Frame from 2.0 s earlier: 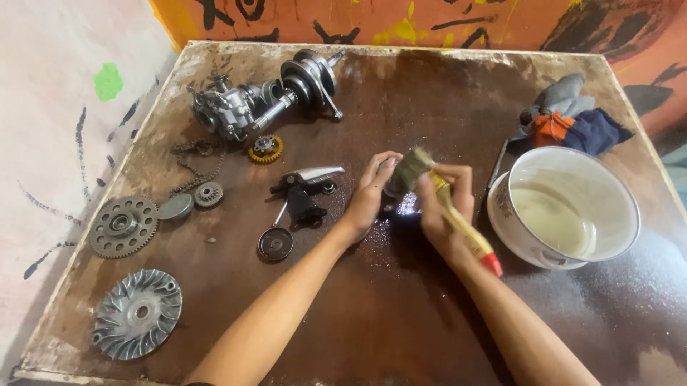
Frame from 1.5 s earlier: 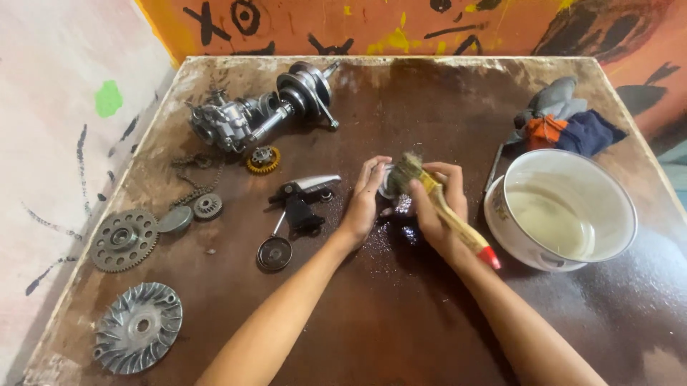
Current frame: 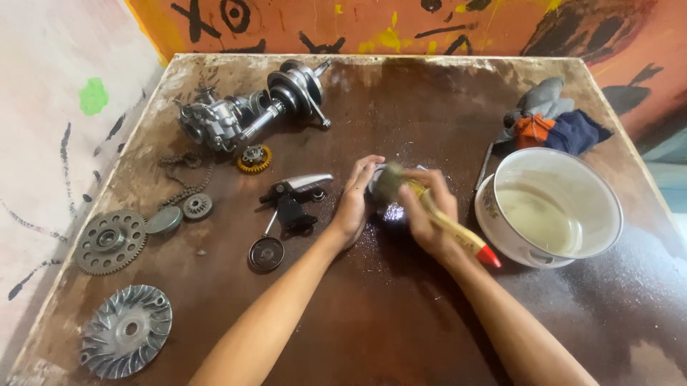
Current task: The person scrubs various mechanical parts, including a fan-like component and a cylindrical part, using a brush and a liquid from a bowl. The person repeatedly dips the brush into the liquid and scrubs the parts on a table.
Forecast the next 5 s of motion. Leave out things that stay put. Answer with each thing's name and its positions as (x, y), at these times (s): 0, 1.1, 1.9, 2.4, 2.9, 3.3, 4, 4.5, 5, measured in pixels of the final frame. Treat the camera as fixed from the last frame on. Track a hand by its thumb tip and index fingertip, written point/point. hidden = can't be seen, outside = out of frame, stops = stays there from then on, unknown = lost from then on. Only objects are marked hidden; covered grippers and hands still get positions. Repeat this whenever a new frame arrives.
wooden paintbrush with red tip: (435, 214) (433, 210) (433, 209) (436, 214) (321, 181) (313, 184) (415, 181) (487, 170) (449, 195)
silver cylindrical metal part: (379, 182) (379, 178) (381, 179) (366, 182) (267, 210) (187, 245) stops
round gray cap with black underside: (164, 221) (164, 221) (164, 221) (164, 221) (164, 221) (176, 191) (199, 197) (335, 171) (378, 170)
left hand: (367, 164)/(383, 158) (372, 162)/(385, 156) (371, 164)/(389, 162) (381, 174)/(370, 164) (261, 194)/(255, 200) (241, 194)/(235, 195) (254, 191)/(273, 190) (320, 166)/(353, 180) (362, 167)/(392, 166)
right hand: (403, 188)/(408, 173) (400, 187)/(402, 176) (408, 184)/(412, 172) (400, 183)/(405, 169) (274, 175)/(281, 169) (269, 181)/(276, 175) (364, 158)/(376, 147) (451, 182)/(453, 176) (417, 169)/(421, 165)

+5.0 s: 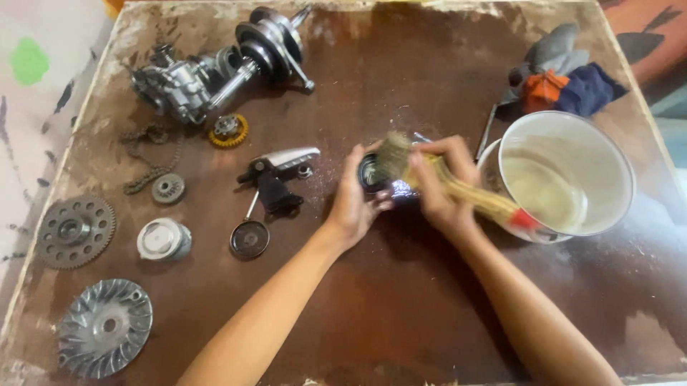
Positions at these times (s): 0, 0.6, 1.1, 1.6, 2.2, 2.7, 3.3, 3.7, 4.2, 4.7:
wooden paintbrush with red tip: (453, 186) (430, 215) (430, 218) (423, 216) (440, 194) (429, 200) (414, 216) (432, 186) (433, 187) (425, 196)
round gray cap with black underside: (375, 173) (372, 167) (377, 173) (367, 175) stops
left hand: (353, 152)/(387, 149) (350, 138)/(399, 140) (346, 141)/(401, 142) (332, 141)/(387, 148) (339, 140)/(388, 149) (358, 145)/(390, 138) (353, 145)/(387, 145) (357, 141)/(389, 153) (355, 143)/(387, 142) (353, 141)/(388, 143)
right hand: (417, 155)/(421, 151) (390, 186)/(398, 183) (392, 190)/(400, 180) (388, 192)/(396, 182) (405, 172)/(413, 168) (401, 166)/(409, 162) (375, 198)/(385, 181) (396, 160)/(404, 145) (398, 160)/(406, 142) (391, 163)/(399, 149)

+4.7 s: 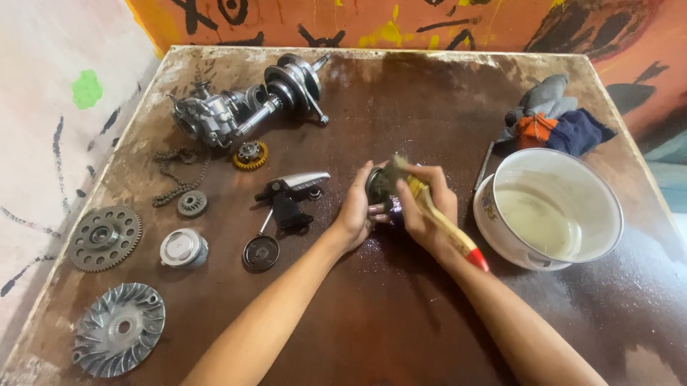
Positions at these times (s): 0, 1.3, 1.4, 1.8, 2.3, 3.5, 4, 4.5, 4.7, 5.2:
wooden paintbrush with red tip: (432, 212) (439, 216) (439, 221) (442, 217) (445, 220) (440, 219) (441, 207) (433, 214) (438, 210) (443, 212)
left hand: (367, 161)/(399, 164) (340, 157)/(390, 173) (340, 159)/(388, 176) (351, 159)/(396, 176) (347, 161)/(391, 177) (345, 160)/(389, 169) (351, 163)/(395, 170) (341, 159)/(387, 166) (338, 162)/(383, 167) (343, 162)/(391, 165)
right hand: (401, 181)/(408, 169) (404, 193)/(408, 182) (397, 203)/(399, 189) (401, 195)/(403, 186) (404, 200)/(406, 186) (405, 192)/(410, 180) (409, 183)/(415, 166) (399, 190)/(408, 175) (406, 183)/(416, 167) (410, 184)/(419, 169)

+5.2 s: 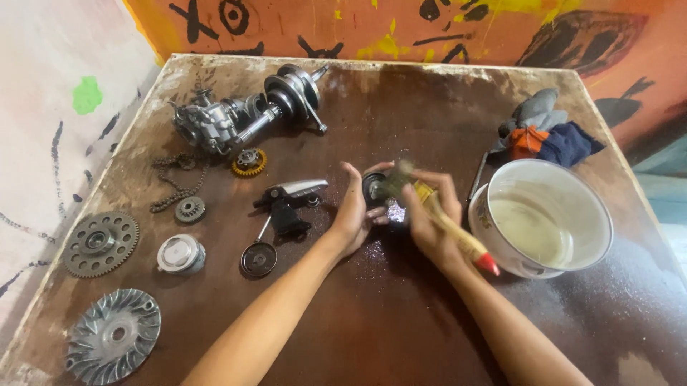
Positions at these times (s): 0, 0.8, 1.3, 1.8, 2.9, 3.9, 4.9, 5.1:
wooden paintbrush with red tip: (439, 217) (426, 228) (426, 241) (426, 247) (424, 231) (425, 233) (426, 220) (433, 214)
left hand: (343, 167)/(389, 171) (367, 173)/(399, 168) (374, 172)/(384, 178) (355, 169)/(383, 185) (348, 166)/(390, 167) (367, 170)/(398, 165) stops
right hand: (408, 189)/(416, 175) (395, 204)/(401, 192) (393, 216)/(398, 206) (386, 219)/(389, 207) (388, 207)/(394, 194) (386, 210)/(394, 195) (399, 193)/(409, 183) (404, 187)/(414, 175)

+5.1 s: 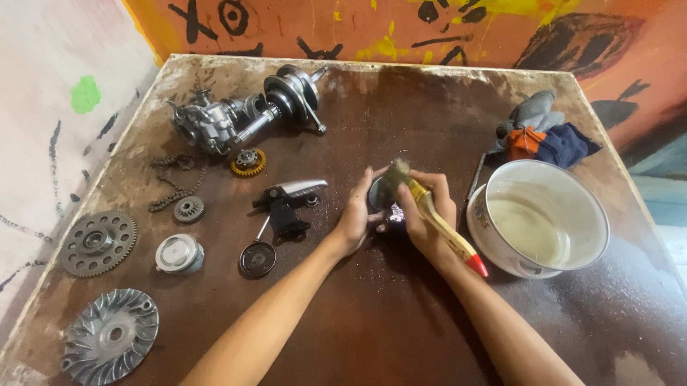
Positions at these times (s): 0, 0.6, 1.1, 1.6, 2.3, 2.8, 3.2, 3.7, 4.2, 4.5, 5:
wooden paintbrush with red tip: (432, 216) (426, 219) (434, 213) (437, 215) (423, 243) (423, 238) (437, 218) (430, 217) (424, 226) stops
left hand: (363, 172)/(396, 169) (353, 168)/(397, 168) (363, 168)/(388, 163) (366, 166)/(391, 170) (358, 168)/(380, 165) (367, 171)/(393, 174) (364, 170)/(400, 172) (358, 168)/(397, 169) (361, 168)/(396, 166) (365, 173)/(393, 173) (364, 169)/(389, 172)
right hand: (403, 188)/(413, 176) (398, 191)/(406, 181) (402, 187)/(412, 175) (408, 189)/(415, 179) (387, 216)/(391, 204) (388, 215)/(397, 201) (411, 187)/(421, 177) (404, 187)/(411, 176) (392, 196)/(397, 189) (399, 190)/(405, 179) (395, 200)/(401, 190)

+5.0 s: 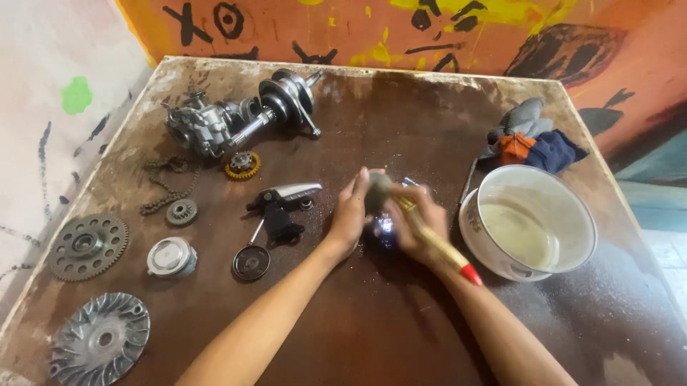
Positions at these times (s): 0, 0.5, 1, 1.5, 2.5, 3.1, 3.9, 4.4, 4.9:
wooden paintbrush with red tip: (423, 229) (423, 229) (423, 236) (421, 235) (419, 227) (408, 241) (409, 245) (416, 233) (418, 233)
right hand: (389, 203)/(395, 192) (390, 203)/(397, 189) (388, 214)/(394, 198) (385, 210)/(390, 199) (391, 198)/(401, 186) (371, 224)/(375, 204) (375, 221)/(379, 204) (381, 209)/(385, 196) (395, 198)/(395, 184)

